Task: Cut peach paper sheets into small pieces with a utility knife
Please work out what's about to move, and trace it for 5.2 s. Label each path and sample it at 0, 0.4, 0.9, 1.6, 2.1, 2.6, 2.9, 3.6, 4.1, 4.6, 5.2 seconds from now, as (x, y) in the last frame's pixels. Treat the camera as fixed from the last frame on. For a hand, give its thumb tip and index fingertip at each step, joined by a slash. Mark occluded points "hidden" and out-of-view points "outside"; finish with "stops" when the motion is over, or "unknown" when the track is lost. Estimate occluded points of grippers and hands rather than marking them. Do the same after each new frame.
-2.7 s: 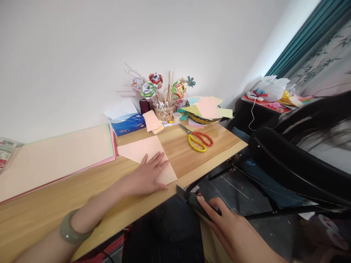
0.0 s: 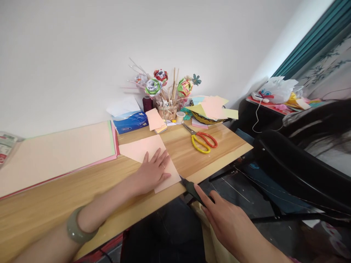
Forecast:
dark green utility knife: (194, 191) (193, 192) (193, 192) (192, 193) (192, 193) (190, 191) (189, 187) (185, 179) (182, 172) (181, 168) (182, 167)
right hand: (209, 205)/(196, 185) (210, 204)/(196, 185) (211, 205)/(195, 186) (209, 207)/(195, 187) (209, 208)/(195, 187) (201, 204)/(190, 184) (203, 203)/(191, 184) (199, 195)/(189, 177) (196, 188)/(186, 171) (197, 187)/(185, 169) (202, 189)/(185, 170)

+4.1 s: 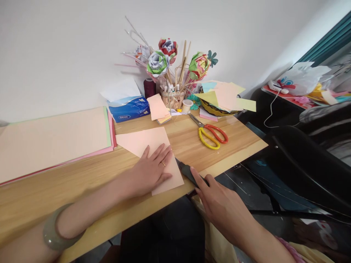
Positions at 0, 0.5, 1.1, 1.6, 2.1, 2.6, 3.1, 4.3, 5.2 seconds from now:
dark green utility knife: (189, 174) (187, 170) (188, 171) (186, 168) (185, 163) (182, 156) (178, 147) (195, 141) (195, 141)
peach paper sheet: hidden (152, 149) (155, 152) (155, 152) (155, 151) (155, 152) (154, 152) (153, 141) (159, 156)
peach paper strip: hidden hidden hidden hidden hidden hidden hidden (169, 167) outside
right hand: (201, 189)/(192, 169) (203, 187)/(190, 166) (208, 190)/(190, 167) (206, 186)/(188, 164) (196, 177)/(186, 158) (192, 167)/(185, 151) (186, 156)/(181, 142) (172, 201)/(167, 171) outside

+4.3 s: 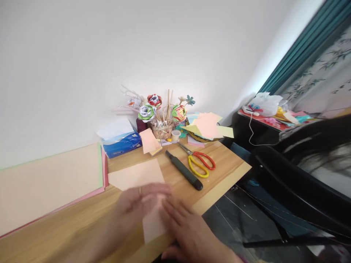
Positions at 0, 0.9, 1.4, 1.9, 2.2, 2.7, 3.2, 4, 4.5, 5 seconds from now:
peach paper sheet: (143, 181) (150, 192) (149, 203) (144, 216) (134, 228) (135, 240) (132, 237) (131, 236) (156, 252) outside
peach paper strip: (156, 212) outside (219, 125) (241, 167) stops
left hand: (151, 200)/(163, 180) (166, 227)/(173, 205) (165, 254)/(171, 228) outside outside outside/(127, 259) outside/(131, 260) outside/(61, 238) outside (112, 242)/(125, 242)
right hand: (165, 246)/(159, 208) outside/(350, 96) (209, 136)/(210, 130) (168, 244)/(156, 217) outside/(140, 240) (158, 262)/(147, 249) (154, 236)/(152, 237) (166, 249)/(150, 238) (174, 244)/(152, 256) (172, 224)/(157, 230)

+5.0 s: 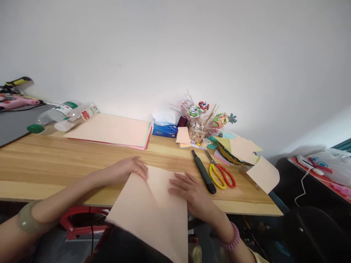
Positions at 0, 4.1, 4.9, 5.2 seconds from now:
peach paper sheet: (155, 207) (152, 184) (154, 175) (154, 175)
left hand: (143, 177)/(148, 183) (123, 190)/(131, 173) (131, 170)/(129, 173) (130, 172)/(129, 171)
right hand: (181, 197)/(168, 194) (180, 182)/(177, 176) (181, 174)/(179, 170) (180, 174)/(178, 170)

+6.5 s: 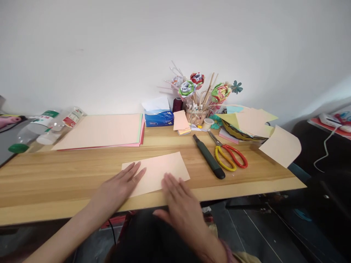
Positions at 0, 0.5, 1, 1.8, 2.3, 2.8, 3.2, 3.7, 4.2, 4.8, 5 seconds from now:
dark green utility knife: (209, 157) (209, 157) (209, 157) (209, 157) (209, 157) (205, 152) (208, 160) (200, 203) (200, 202) stops
peach paper sheet: (156, 173) (151, 174) (152, 174) (169, 168) (148, 191) (157, 162) stops
left hand: (126, 181)/(143, 170) (184, 203)/(182, 181) (121, 212)/(135, 198) (116, 218)/(121, 201) (119, 218)/(135, 203) (162, 195)/(160, 176) (164, 193)/(166, 170) (165, 185)/(167, 172) (167, 168)/(169, 165) (179, 169)/(175, 151) unknown
right hand: (154, 212)/(163, 180) (186, 193)/(181, 177) (180, 197)/(182, 176) (189, 206)/(198, 175) (191, 196)/(191, 174) (207, 161)/(209, 152) (214, 174)/(213, 165) (228, 225)/(207, 205) (227, 221)/(207, 204) (218, 218)/(203, 200) (218, 219)/(204, 200)

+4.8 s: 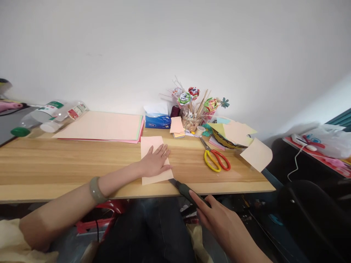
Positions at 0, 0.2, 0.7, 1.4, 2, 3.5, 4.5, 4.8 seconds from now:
dark green utility knife: (187, 193) (187, 192) (187, 186) (183, 177) (182, 173) (178, 160) (174, 151) (173, 148)
right hand: (202, 206)/(191, 192) (202, 207)/(192, 192) (201, 199)/(190, 185) (195, 188)/(186, 175) (194, 184)/(186, 172) (187, 167)/(180, 160) (182, 160)/(176, 151) (179, 155)/(175, 147)

